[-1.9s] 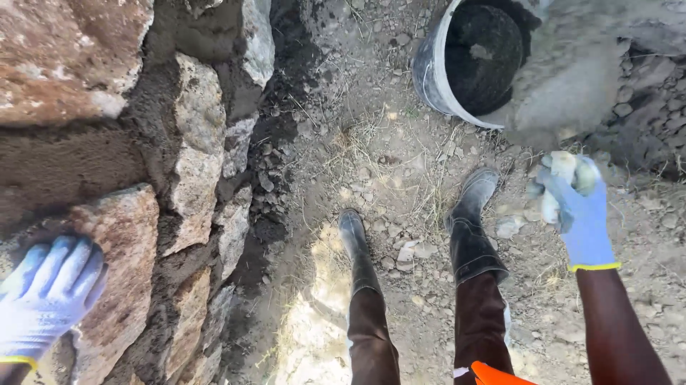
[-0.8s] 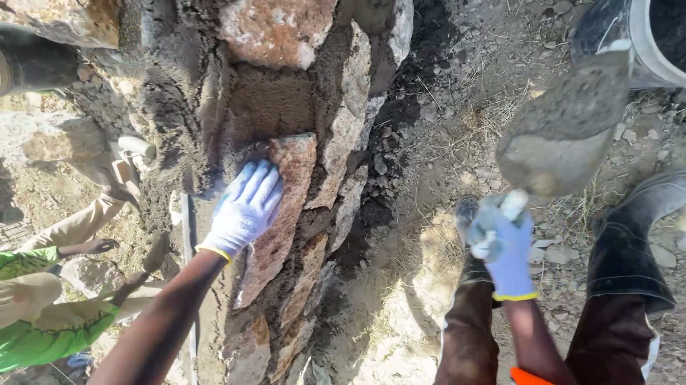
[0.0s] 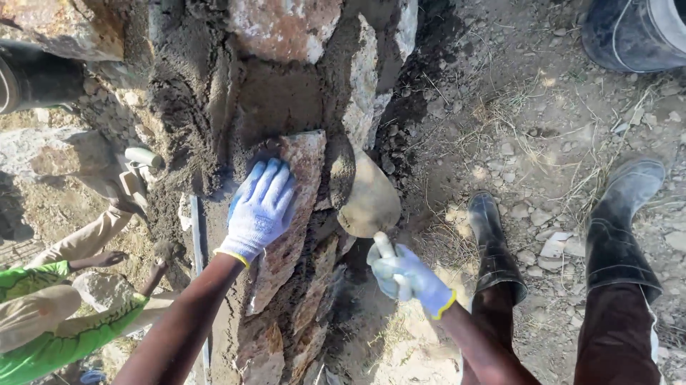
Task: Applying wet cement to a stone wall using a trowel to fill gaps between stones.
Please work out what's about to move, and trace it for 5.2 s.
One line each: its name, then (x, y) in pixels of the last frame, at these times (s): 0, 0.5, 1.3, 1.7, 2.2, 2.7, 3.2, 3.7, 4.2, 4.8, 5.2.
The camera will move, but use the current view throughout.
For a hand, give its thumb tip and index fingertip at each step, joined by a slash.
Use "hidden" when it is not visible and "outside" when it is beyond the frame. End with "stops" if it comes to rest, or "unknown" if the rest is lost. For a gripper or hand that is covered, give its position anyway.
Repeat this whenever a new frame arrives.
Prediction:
metal trowel with pale handle: (370, 205) (586, 161) outside outside outside outside outside outside outside outside outside
left hand: (296, 193)/(292, 179) (292, 204)/(292, 188) stops
right hand: (370, 263)/(379, 271) (455, 199)/(472, 187) (665, 104)/(674, 91) outside outside outside outside outside outside (569, 53)/(580, 38) outside

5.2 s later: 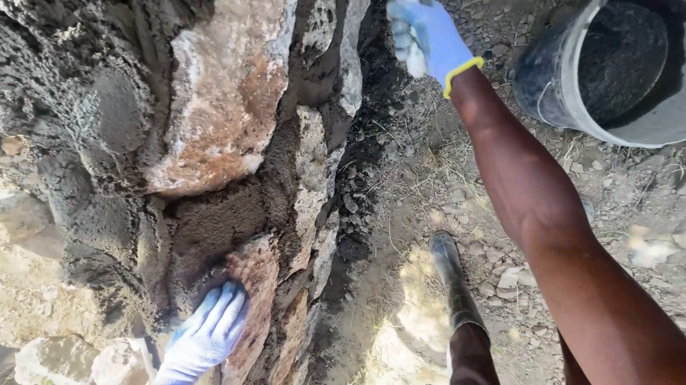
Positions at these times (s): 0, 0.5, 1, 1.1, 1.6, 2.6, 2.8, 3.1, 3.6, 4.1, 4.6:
metal trowel with pale handle: (405, 16) (329, 45) (311, 83) (311, 97) (304, 163) (353, 206) (362, 96) (339, 62) (305, 165) (303, 291) (303, 221)
right hand: (397, 3)/(395, 18) (325, 58)/(334, 47) (312, 117)/(315, 111) (312, 135)/(315, 129) (313, 205)/(316, 200) (372, 260)/(368, 252) (377, 154)/(378, 126) (336, 84)/(346, 60) (322, 216)/(324, 209) (331, 320)/(337, 314) (321, 265)/(323, 260)

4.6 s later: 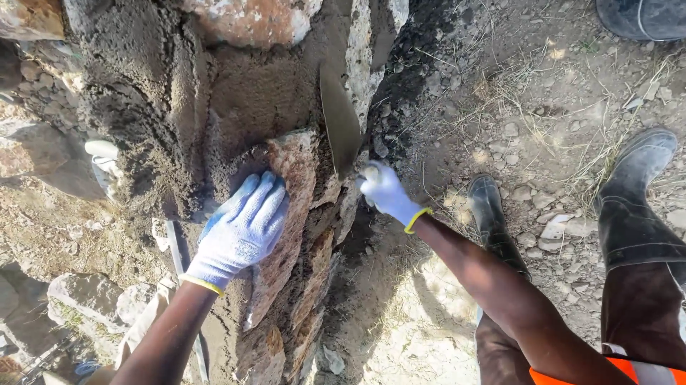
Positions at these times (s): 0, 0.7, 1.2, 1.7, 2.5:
metal trowel with pale handle: (342, 134) (341, 99) (377, 146) outside (350, 84)
right hand: (361, 184)/(362, 178) (357, 153)/(360, 150) (403, 196)/(410, 192) outside (360, 145)/(363, 141)

